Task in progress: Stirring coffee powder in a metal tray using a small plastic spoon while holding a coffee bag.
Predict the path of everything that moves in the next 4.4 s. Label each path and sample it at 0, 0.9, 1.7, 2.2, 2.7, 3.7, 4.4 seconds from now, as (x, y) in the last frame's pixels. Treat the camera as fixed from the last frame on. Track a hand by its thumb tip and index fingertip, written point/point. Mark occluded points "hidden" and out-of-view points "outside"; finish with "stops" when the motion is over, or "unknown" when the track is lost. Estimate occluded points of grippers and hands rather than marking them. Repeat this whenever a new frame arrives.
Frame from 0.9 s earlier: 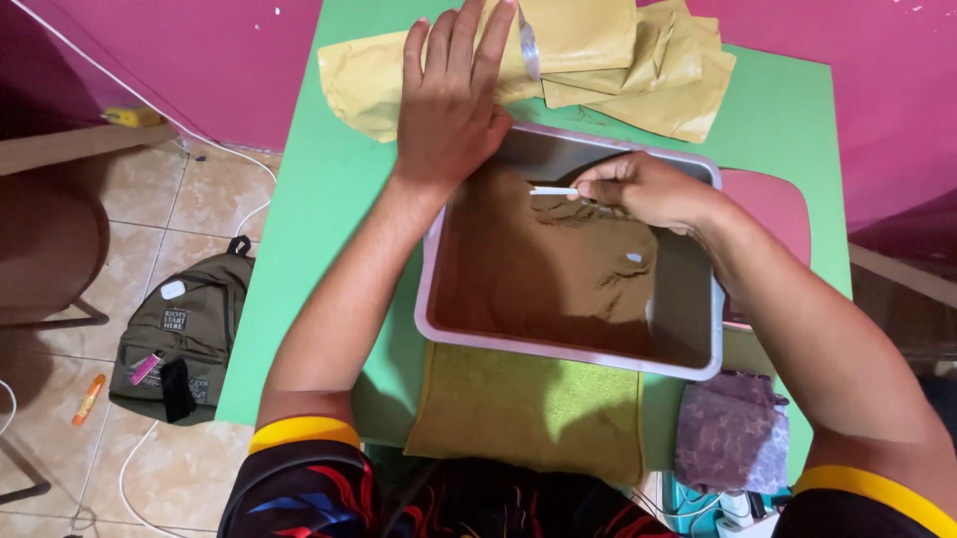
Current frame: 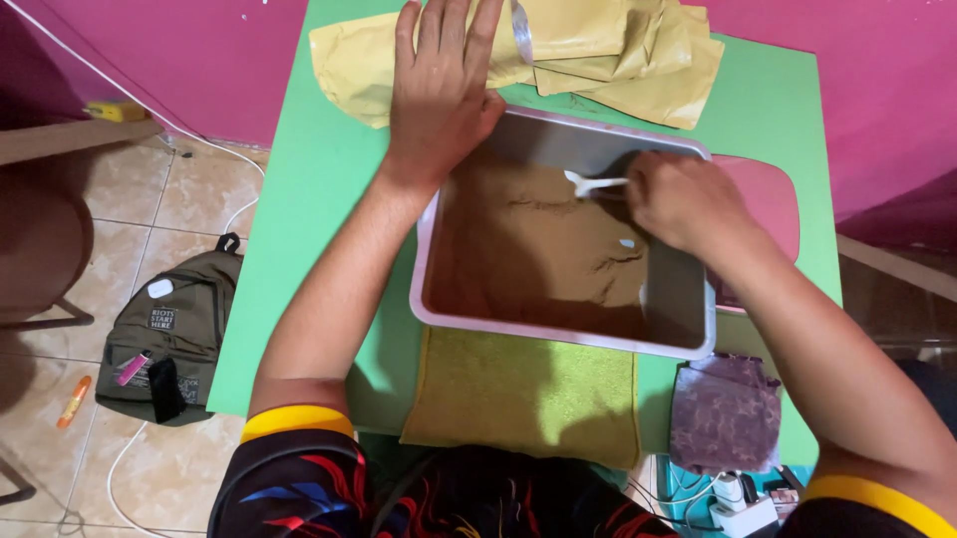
small white plastic spoon: (601, 184) (627, 180) (670, 256) (642, 218) (565, 272) (590, 226) (625, 270)
right hand: (640, 178)/(649, 188) (675, 189)/(684, 190) (702, 244)/(732, 261) (715, 233)/(687, 230) (616, 280)/(601, 276) (630, 258)/(627, 242) (673, 265)/(664, 250)

